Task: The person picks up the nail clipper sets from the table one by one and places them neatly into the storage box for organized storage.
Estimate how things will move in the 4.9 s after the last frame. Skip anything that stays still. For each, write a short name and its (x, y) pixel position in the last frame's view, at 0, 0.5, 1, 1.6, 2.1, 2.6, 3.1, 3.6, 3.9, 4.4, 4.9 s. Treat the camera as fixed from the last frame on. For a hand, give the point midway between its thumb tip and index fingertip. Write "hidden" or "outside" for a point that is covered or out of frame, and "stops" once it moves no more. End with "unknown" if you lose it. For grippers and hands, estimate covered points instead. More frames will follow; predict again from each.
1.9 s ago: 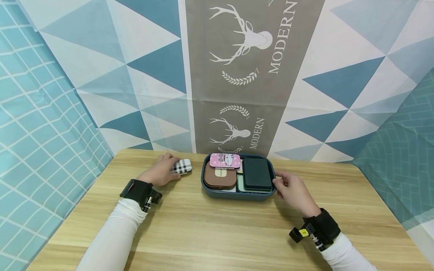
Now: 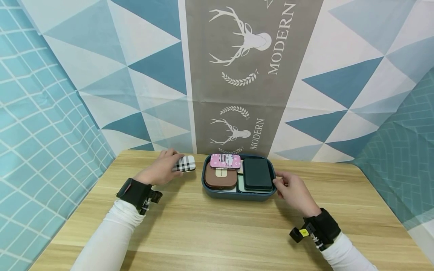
black-and-white plaid nail clipper case: (184, 164) (186, 164) (189, 164) (194, 164) (199, 165) (202, 165) (207, 166) (212, 168) (215, 169) (220, 172) (223, 174)
left hand: (179, 165) (181, 165) (185, 165) (190, 166) (194, 166) (198, 167) (203, 168) (208, 170) (211, 171) (216, 172) (219, 175)

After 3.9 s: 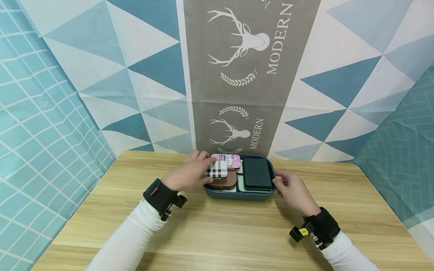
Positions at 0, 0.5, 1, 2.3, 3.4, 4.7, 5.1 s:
black-and-white plaid nail clipper case: (214, 169) (219, 172) (223, 174) (227, 176) stops
left hand: (211, 171) (215, 172) (219, 175) (224, 178) stops

